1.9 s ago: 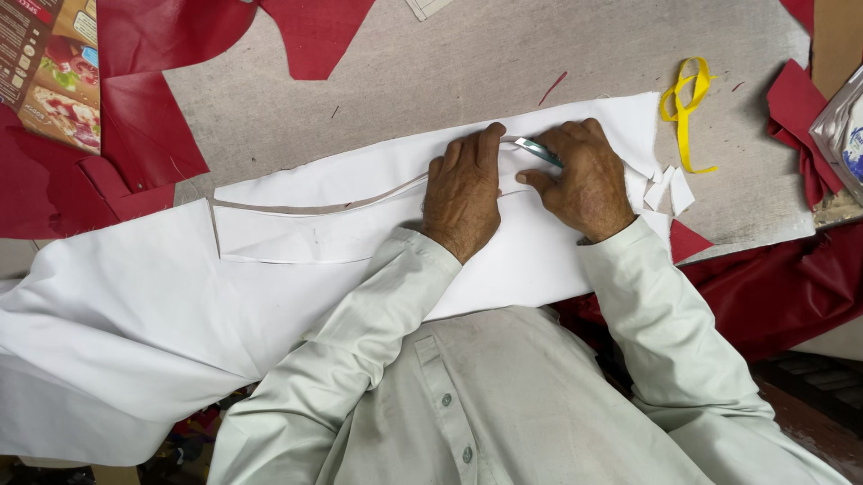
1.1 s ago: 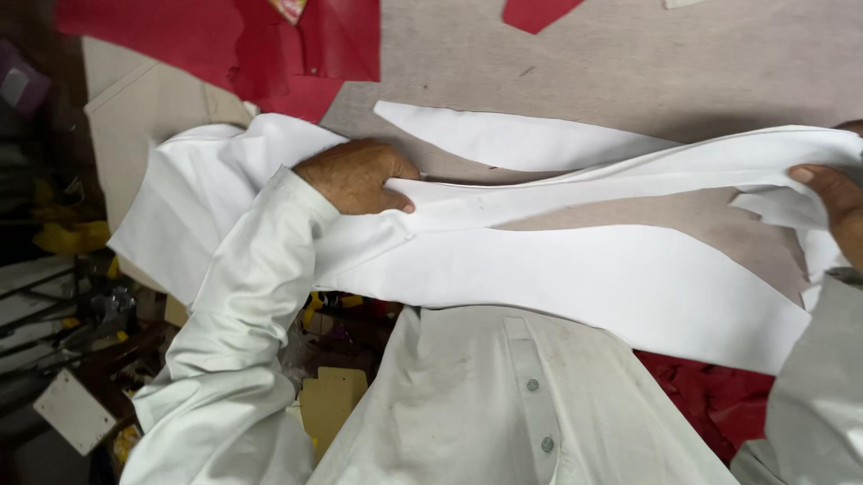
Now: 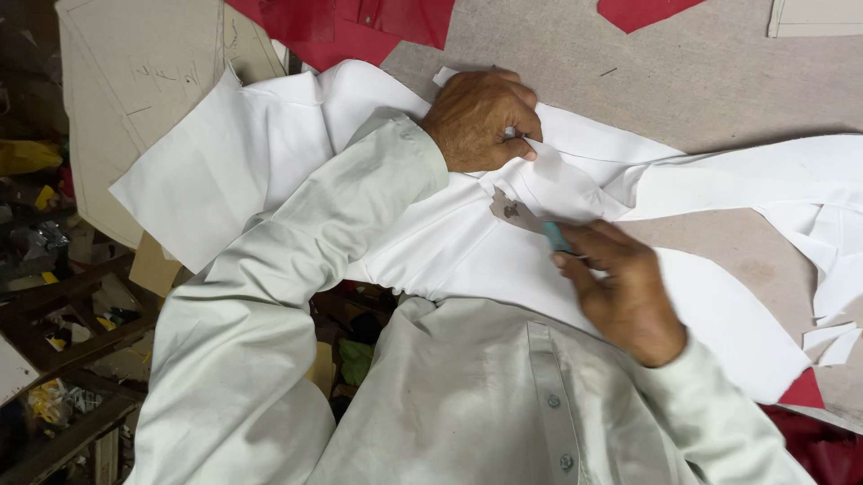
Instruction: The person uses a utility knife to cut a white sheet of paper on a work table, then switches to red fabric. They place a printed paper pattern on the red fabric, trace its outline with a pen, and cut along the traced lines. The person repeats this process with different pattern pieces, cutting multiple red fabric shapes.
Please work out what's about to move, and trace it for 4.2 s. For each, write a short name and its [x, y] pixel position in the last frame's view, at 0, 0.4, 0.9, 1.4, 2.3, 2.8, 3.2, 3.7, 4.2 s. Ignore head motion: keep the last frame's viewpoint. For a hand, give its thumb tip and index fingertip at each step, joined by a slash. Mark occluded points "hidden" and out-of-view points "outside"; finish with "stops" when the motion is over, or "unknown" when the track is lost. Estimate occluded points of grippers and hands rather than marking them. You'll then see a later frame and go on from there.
teal utility knife: [556, 237] [522, 222] [522, 215] [519, 220] hidden hidden [509, 220] [576, 272] [576, 272]
large white sheet: [452, 249] [452, 249] [437, 237] [437, 256] stops
curved white cut panel: [688, 185] [700, 178] [684, 174] [684, 174] [684, 174] [684, 174] [684, 174] [752, 185] outside
left hand: [534, 158]/[531, 147] [538, 164]/[535, 144] [400, 144]/[394, 142] [456, 186]/[497, 169] [436, 215]/[481, 162] [436, 217]/[481, 164] [450, 231]/[476, 157] [517, 213]/[531, 159] [728, 196]/[766, 175]
right hand: [565, 260]/[557, 231] [518, 221]/[510, 185] [518, 217]/[510, 179] [512, 221]/[506, 183] [488, 205]/[466, 181] [495, 214]/[473, 185] [526, 253]/[500, 222] [839, 187]/outside outside

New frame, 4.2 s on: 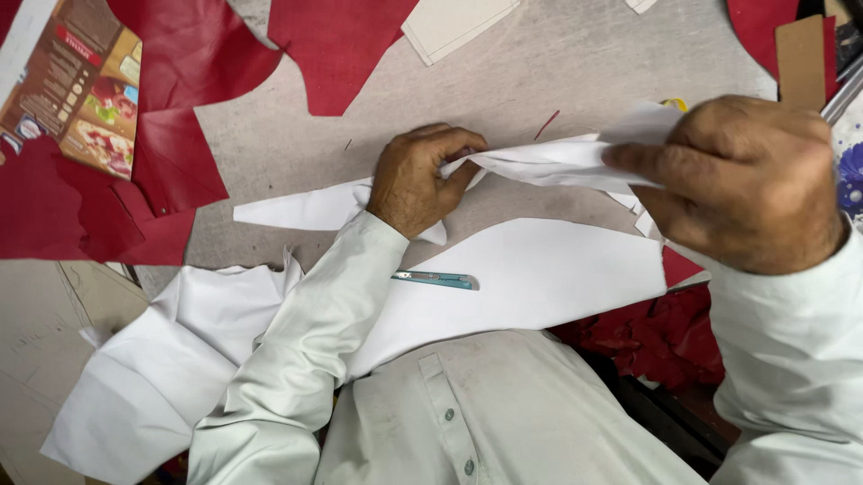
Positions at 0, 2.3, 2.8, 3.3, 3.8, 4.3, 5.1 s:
teal utility knife: [434, 279] [434, 279] [434, 279] [434, 279] [434, 279] [551, 215] [633, 89]
curved white cut panel: [553, 162] outside outside hidden hidden hidden hidden
long tapered white strip: [324, 207] [324, 207] [324, 207] [324, 207] [324, 207] [324, 207] [485, 313]
right hand: [625, 179]/[625, 166] outside outside outside [482, 325]/[491, 293] [598, 230]/[572, 205] [612, 366]/[604, 340]

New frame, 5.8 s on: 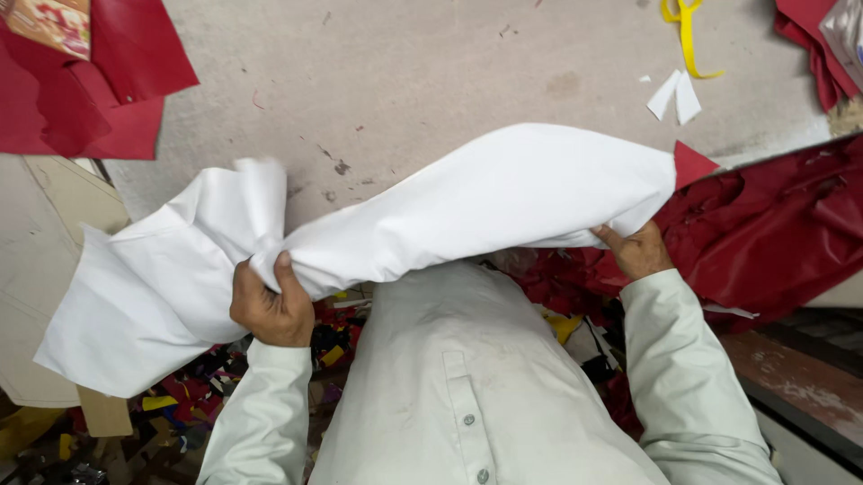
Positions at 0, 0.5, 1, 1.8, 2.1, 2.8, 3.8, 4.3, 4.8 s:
large white sheet: [351, 245] [611, 327] [783, 470] [621, 372] [629, 248] hidden hidden hidden hidden
yellow ribbon strip: [686, 20] [686, 20] [686, 20] [686, 20] [686, 20] [686, 20] [656, 117] hidden hidden
small white scraps: [676, 97] [676, 97] [676, 97] [676, 97] [676, 97] [676, 97] [641, 108] [649, 99] [649, 99]
left hand: [281, 253]/[278, 259] [704, 448]/[714, 430] [611, 394]/[688, 316] [626, 357]/[629, 332] [503, 320]/[501, 296] [347, 180]/[281, 125] [358, 182]/[290, 130] [361, 180]/[292, 130] [402, 235]/[399, 214]
right hand: [590, 221]/[598, 209] [585, 379]/[580, 343] outside/[800, 399] [610, 360]/[599, 319] [663, 219]/[669, 187] [571, 166]/[573, 156] [667, 107]/[656, 97] [568, 52]/outside [510, 138]/[505, 86]

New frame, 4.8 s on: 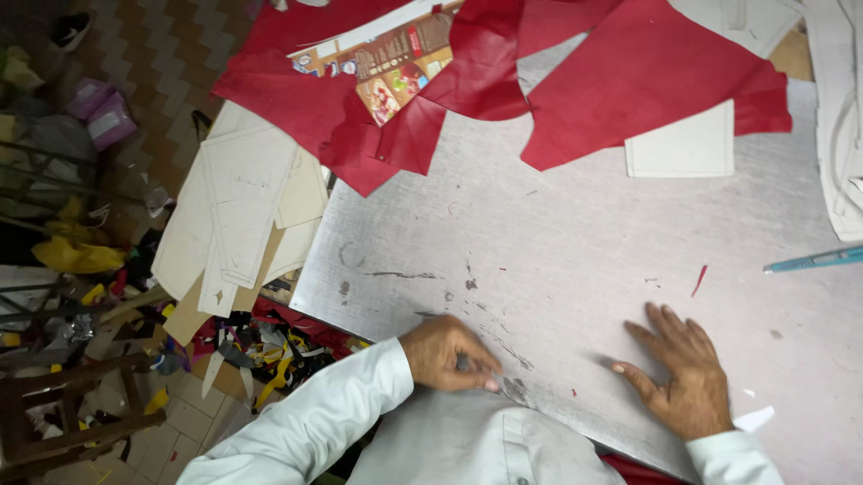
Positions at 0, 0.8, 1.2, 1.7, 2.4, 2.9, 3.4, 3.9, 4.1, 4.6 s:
large ragged red leather hide: [357, 124] [402, 124] [384, 149] [450, 155] [513, 292] [542, 261] stops
printed cardboard pattern: [384, 61] [384, 61] [384, 61] [384, 61] [384, 61] [598, 218] [696, 223] outside [862, 466] [630, 324]
left hand: [487, 372]/[493, 353] [382, 145]/[364, 101] [272, 150]/[254, 177] [275, 221]/[239, 211] [403, 319]/[394, 302] [388, 317]/[382, 306] [382, 322]/[375, 311] [380, 325]/[374, 320] [375, 323]/[367, 318] [395, 342]/[392, 319]
right hand: [615, 361]/[634, 321] [627, 299]/[632, 292] [490, 69]/[530, 45] [702, 102]/[712, 106] [668, 312]/[706, 266] [677, 269]/[696, 175] [822, 256]/[842, 225] outside outside [693, 412]/[678, 386]

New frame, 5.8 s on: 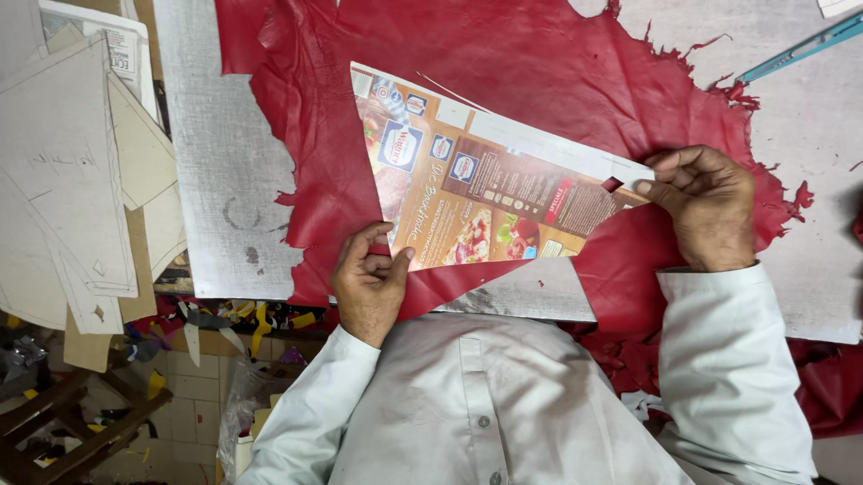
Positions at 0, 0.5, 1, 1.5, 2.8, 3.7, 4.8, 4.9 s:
large ragged red leather hide: [512, 88] [512, 88] [512, 88] [512, 88] [512, 88] [514, 88] [484, 76] [478, 75]
printed cardboard pattern: [479, 182] [465, 177] [467, 174] [475, 178] [496, 177] stops
left hand: [409, 251]/[389, 225] [408, 248]/[386, 230] [409, 250]/[392, 229] [470, 228]/[439, 137] [480, 201]/[475, 117] [548, 226]/[487, 112] [544, 225]/[499, 105] [545, 226]/[497, 108]
right hand: [641, 182]/[653, 165] [629, 165]/[640, 161] [631, 164]/[637, 160] [631, 163]/[636, 162] [566, 263]/[587, 243] [571, 269]/[573, 252] [656, 102]/[684, 89] [652, 100]/[682, 85]

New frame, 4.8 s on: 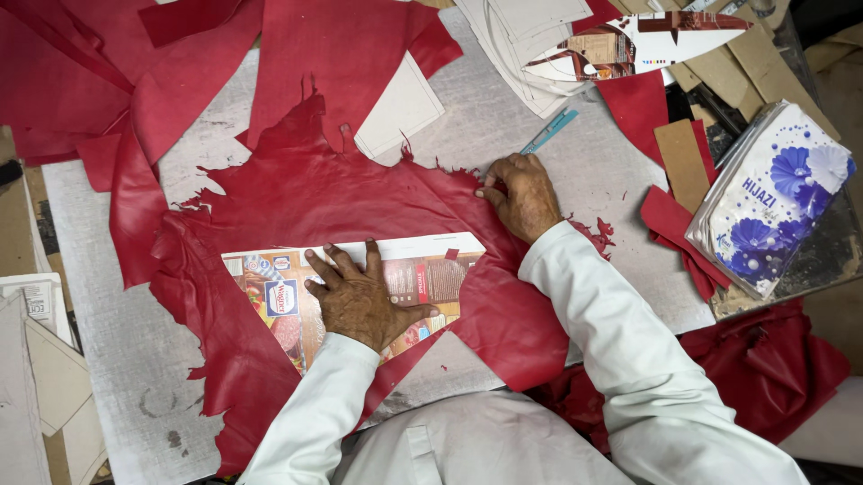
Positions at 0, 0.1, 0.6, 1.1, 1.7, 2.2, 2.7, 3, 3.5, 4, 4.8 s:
large ragged red leather hide: [357, 216] [352, 216] [357, 223] [373, 222] [373, 222] [373, 222] [373, 222] [373, 222] [373, 222] [373, 222] [388, 225]
printed cardboard pattern: [371, 290] [371, 290] [371, 290] [371, 290] [351, 301] [358, 302] [355, 299] [353, 299] [344, 296] [407, 299] [385, 301]
left hand: [434, 313]/[364, 235] [436, 314]/[364, 237] [437, 314]/[367, 240] [429, 316]/[361, 243] [348, 379]/[299, 339] [350, 380]/[298, 339] [350, 376]/[301, 338] [351, 375]/[304, 339] [357, 377]/[309, 336] [389, 417]/[388, 407] [214, 293]/[157, 285]
right hand: [478, 196]/[491, 182] [474, 195]/[489, 180] [498, 181]/[503, 172] [475, 277]/[471, 253] [473, 278]/[472, 250] [477, 274]/[479, 248] [475, 272]/[479, 241] [473, 270]/[476, 242] [411, 273]/[432, 250] [439, 270]/[462, 258] [454, 271]/[472, 263]

